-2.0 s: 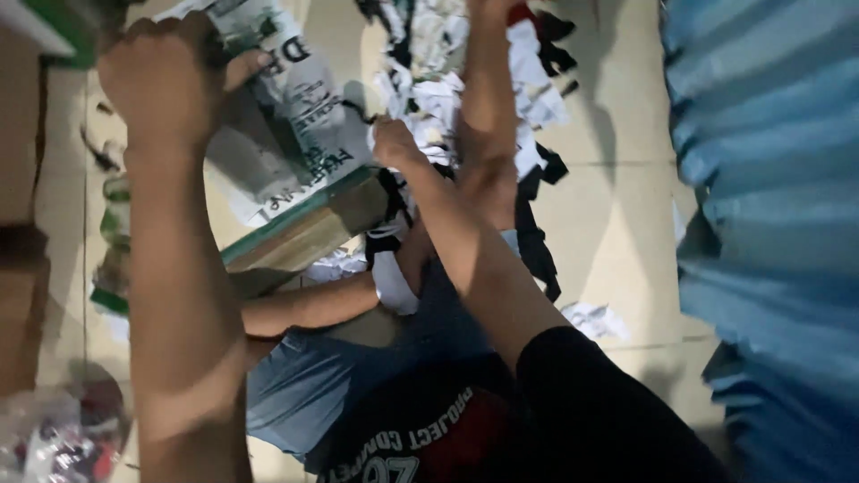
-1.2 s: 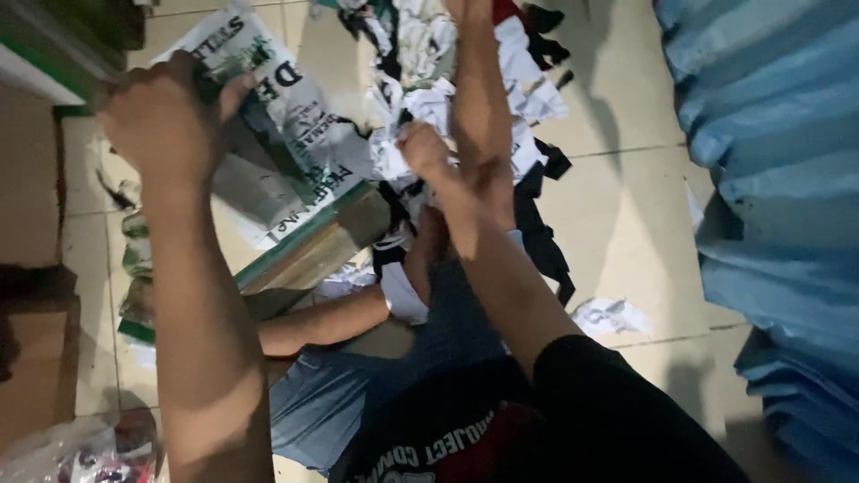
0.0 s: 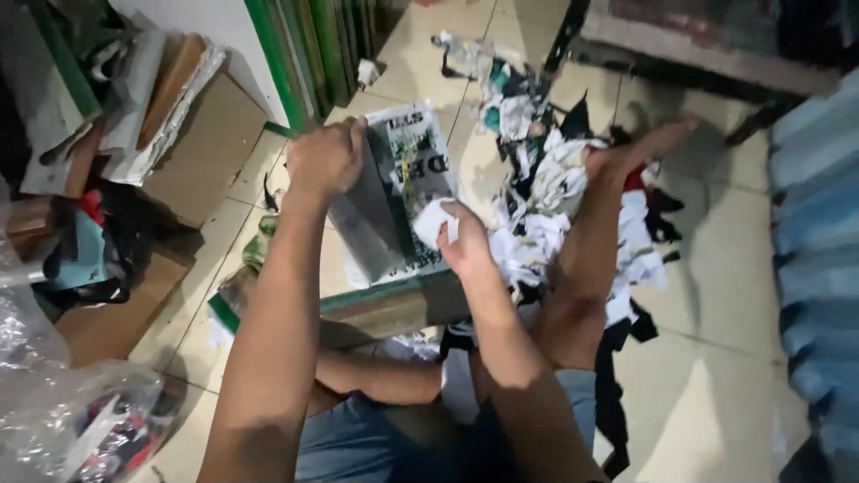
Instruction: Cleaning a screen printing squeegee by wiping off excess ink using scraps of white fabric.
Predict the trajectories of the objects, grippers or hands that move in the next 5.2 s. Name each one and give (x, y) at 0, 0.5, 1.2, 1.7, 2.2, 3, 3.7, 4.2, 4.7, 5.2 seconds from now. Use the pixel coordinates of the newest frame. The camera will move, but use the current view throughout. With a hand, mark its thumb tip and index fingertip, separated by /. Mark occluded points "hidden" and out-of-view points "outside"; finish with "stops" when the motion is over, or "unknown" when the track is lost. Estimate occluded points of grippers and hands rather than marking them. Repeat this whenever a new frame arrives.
aluminum squeegee with green blade: (366, 204) (361, 196) (350, 197) (342, 197) (362, 201) (375, 198) (361, 202) (357, 194) (354, 205) (355, 206)
white fabric scrap: (432, 223) (429, 210) (381, 208) (346, 177) hidden hidden (416, 217) (381, 175) (368, 141) (369, 146)
left hand: (361, 122)/(356, 128) (352, 140)/(362, 132) unknown
right hand: (433, 198)/(438, 194) (434, 191)/(421, 187) (384, 210)/(376, 201) (350, 178)/(343, 180) (347, 239)/(349, 246) (345, 202)/(341, 198) (418, 219)/(417, 214) (384, 181)/(384, 172) (367, 151)/(360, 140) (371, 154)/(364, 142)

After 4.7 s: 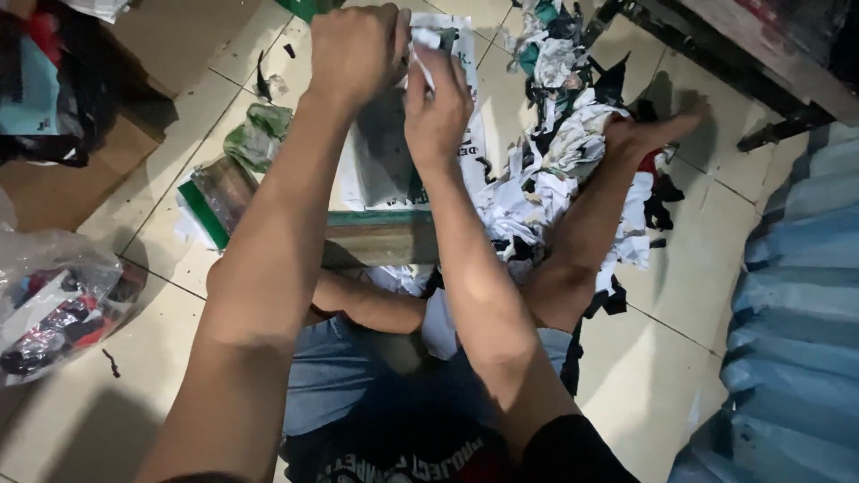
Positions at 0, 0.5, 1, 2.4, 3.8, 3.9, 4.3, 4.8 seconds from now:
aluminum squeegee with green blade: (385, 123) (386, 125) (389, 125) (399, 114) (407, 127) (404, 128) (408, 124) (404, 131)
white fabric scrap: (423, 51) (425, 58) (424, 50) (471, 58) (452, 45) (456, 51) (504, 34) (458, 51)
left hand: (402, 12)/(383, 42) (403, 15)/(383, 45) (400, 18)/(382, 44) (412, 7)/(390, 29) (428, 32)/(403, 50) (434, 37)/(406, 50) (432, 35)/(407, 42) (437, 50)/(398, 53)
right hand: (419, 63)/(415, 47) (425, 67)/(421, 51) (422, 72)/(421, 43) (478, 65)/(479, 52) (449, 52)/(449, 26) (452, 43)/(449, 29) (498, 19)/(506, 16) (462, 48)/(448, 46)

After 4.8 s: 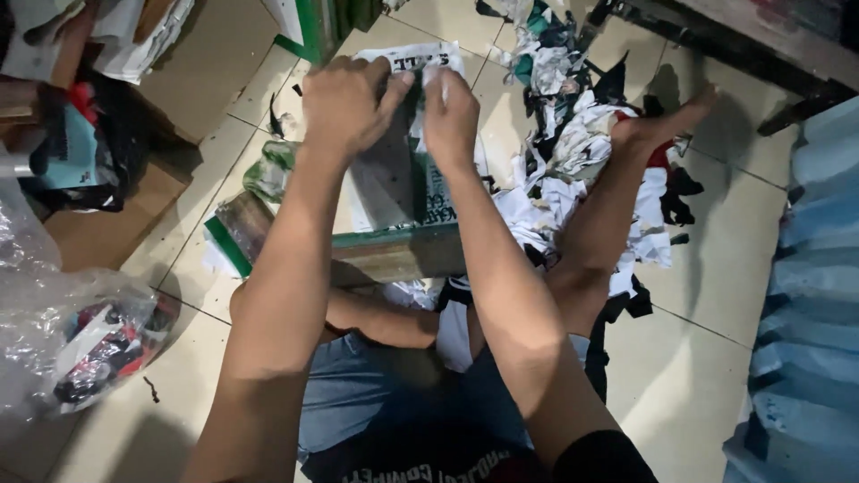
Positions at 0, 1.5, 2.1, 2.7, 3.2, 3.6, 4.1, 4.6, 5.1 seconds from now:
aluminum squeegee with green blade: (389, 154) hidden (389, 143) (387, 148) (382, 145) (380, 148) (383, 148) (378, 146) (371, 147)
white fabric scrap: (432, 75) (415, 83) (448, 104) (430, 80) (425, 82) (424, 92) (485, 101) (427, 73) (410, 75)
right hand: (435, 73)/(424, 71) (416, 89)/(412, 78) (450, 115)/(446, 101) (434, 77)/(433, 69) (431, 87)/(428, 78) (425, 105)/(423, 93) (476, 102)/(466, 92) (429, 73)/(422, 61) (412, 76)/(413, 63)

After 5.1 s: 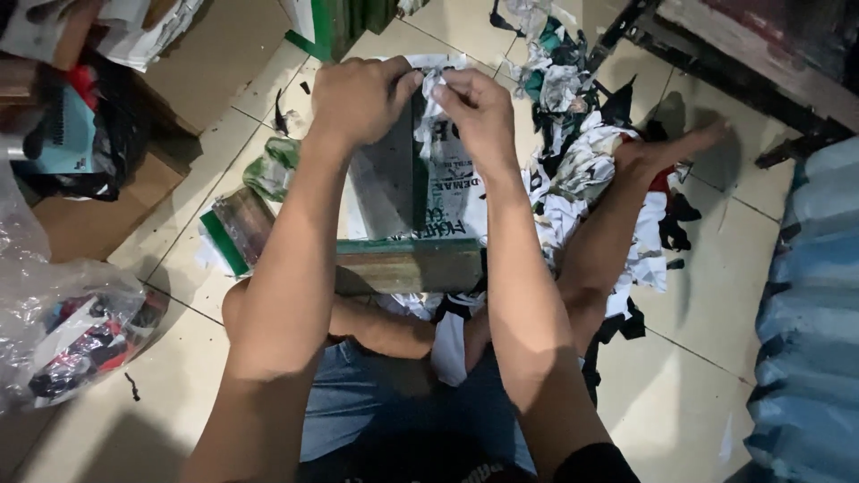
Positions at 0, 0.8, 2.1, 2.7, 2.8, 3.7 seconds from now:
aluminum squeegee with green blade: (387, 154) (387, 154) (407, 133) stops
white fabric scrap: (434, 86) (437, 78) (448, 85) (453, 86) (453, 84) (431, 98)
left hand: (418, 75)/(406, 76) (418, 76)/(403, 79) (429, 63)/(414, 69) (430, 65)/(409, 64) (429, 64)/(410, 64) (436, 64)/(419, 57)
right hand: (435, 87)/(437, 74) (431, 79)/(434, 65) (468, 83)/(470, 77) (466, 86)/(464, 80) (478, 82)/(478, 75) (448, 83)/(442, 80)

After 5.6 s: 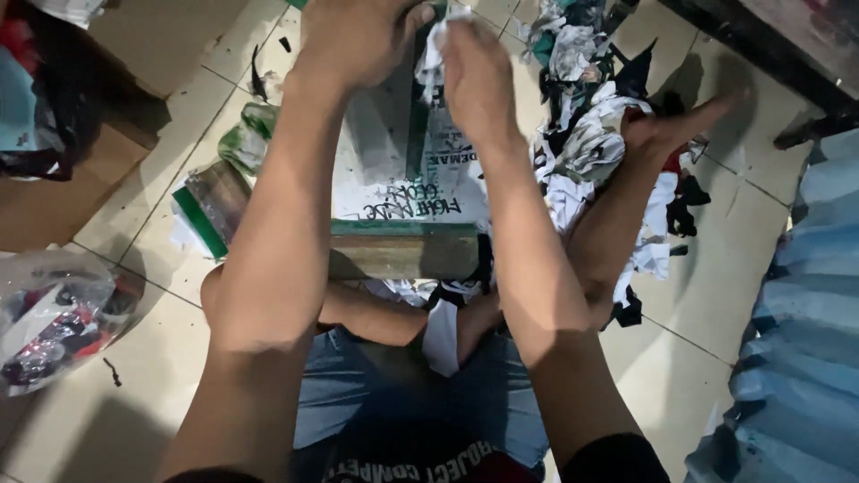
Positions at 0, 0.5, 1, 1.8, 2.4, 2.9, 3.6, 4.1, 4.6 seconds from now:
aluminum squeegee with green blade: (389, 101) (392, 97) (395, 93) (404, 112) (392, 134) (394, 111) (375, 128) (359, 136) (395, 180)
white fabric scrap: (435, 48) (427, 67) (424, 64) (420, 80) (411, 74) (427, 90) (452, 125) (503, 166) (441, 215)
right hand: (440, 43)/(447, 55) (443, 61)/(444, 76) (443, 59)/(439, 56) (439, 64)/(434, 62) (433, 67)/(433, 81) (442, 73)/(442, 85) (479, 107)/(466, 119) (523, 162)/(525, 152) (461, 213)/(456, 204)

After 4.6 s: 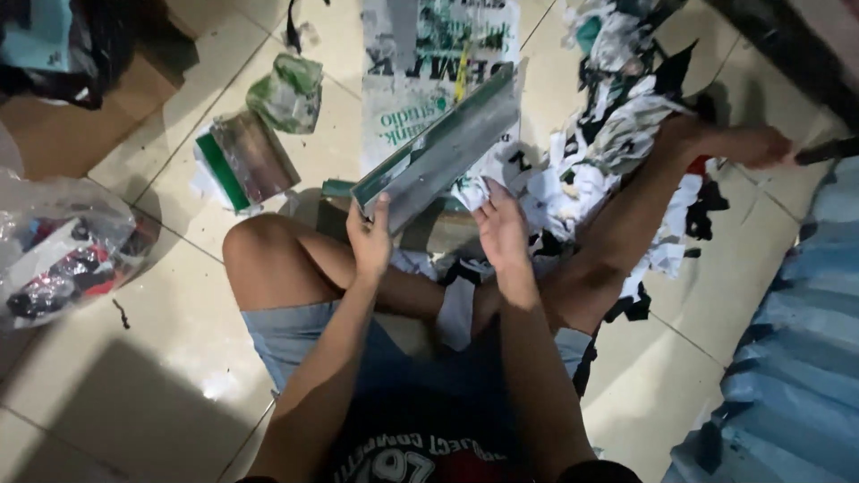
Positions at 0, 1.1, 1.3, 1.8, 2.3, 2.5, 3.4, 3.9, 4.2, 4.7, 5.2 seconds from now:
aluminum squeegee with green blade: (436, 148) (452, 140) (444, 145) (442, 143) (438, 136) (427, 157) (455, 152) (458, 147) (451, 147) (441, 167) (439, 175)
white fabric scrap: (471, 190) (368, 175) (379, 170) (387, 161) (386, 157) (442, 110) (481, 179) (483, 167) (465, 183) (447, 209) (444, 218)
left hand: (385, 189)/(379, 182) (373, 199)/(377, 186) (375, 196)/(379, 191) (371, 198)/(371, 184) (370, 202)/(369, 188) (371, 202)/(370, 188) (374, 210)/(364, 233) (396, 210)/(378, 212) (362, 165)/(359, 157) (367, 171)/(356, 155) (374, 174)/(346, 159)
right hand: (492, 190)/(487, 181) (371, 184)/(366, 171) (380, 175)/(375, 167) (389, 173)/(387, 168) (393, 171)/(391, 156) (445, 116)/(440, 109) (487, 180)/(479, 173) (487, 169)/(486, 169) (462, 186)/(465, 178) (454, 214)/(459, 205) (447, 230)/(450, 217)

